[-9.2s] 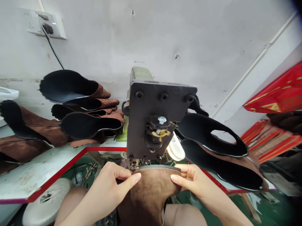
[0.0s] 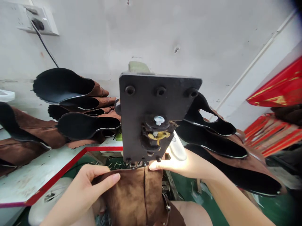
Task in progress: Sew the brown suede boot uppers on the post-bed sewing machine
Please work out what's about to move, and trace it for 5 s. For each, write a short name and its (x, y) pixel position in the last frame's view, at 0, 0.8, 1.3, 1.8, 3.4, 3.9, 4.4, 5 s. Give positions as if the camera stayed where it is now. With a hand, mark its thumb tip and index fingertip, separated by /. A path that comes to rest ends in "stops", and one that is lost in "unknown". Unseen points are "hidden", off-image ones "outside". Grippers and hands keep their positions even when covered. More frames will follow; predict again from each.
brown suede boot upper: (137, 198) (137, 200) (104, 199) (102, 202) (128, 206) (168, 212) outside outside
left hand: (121, 175)/(112, 194) (120, 173)/(114, 190) (116, 158)/(105, 167) (112, 159)/(95, 170) unknown

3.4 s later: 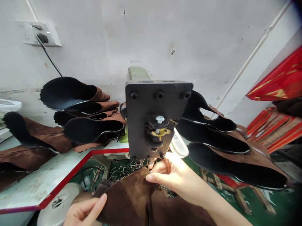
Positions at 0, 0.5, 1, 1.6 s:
brown suede boot upper: (137, 202) (175, 206) outside outside
right hand: (146, 177)/(154, 173) (154, 176)/(168, 168) (193, 172)/(191, 168) (198, 167)/(196, 162)

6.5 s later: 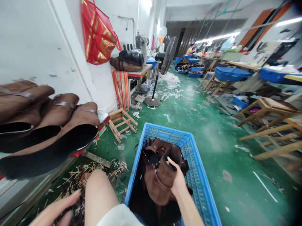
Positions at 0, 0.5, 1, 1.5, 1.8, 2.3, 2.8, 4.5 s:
brown suede boot upper: (161, 179) outside hidden hidden hidden hidden hidden hidden
right hand: (167, 158)/(164, 164) (42, 177)/(46, 194) unknown

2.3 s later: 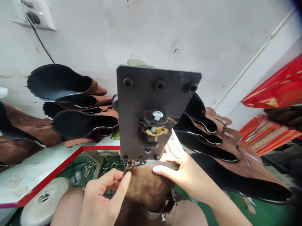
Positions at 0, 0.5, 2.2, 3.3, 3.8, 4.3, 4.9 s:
brown suede boot upper: (147, 191) (135, 197) (150, 192) (118, 203) (127, 206) (130, 201) (117, 225)
left hand: (130, 175)/(126, 191) (118, 173)/(115, 183) (132, 172)/(126, 201) (117, 164)/(94, 177) unknown
right hand: (153, 166)/(161, 175) (132, 171)/(130, 159) (146, 167)/(160, 163) (141, 172)/(141, 168) (132, 171)/(130, 154) (146, 174)/(151, 178) (135, 184)/(152, 183)

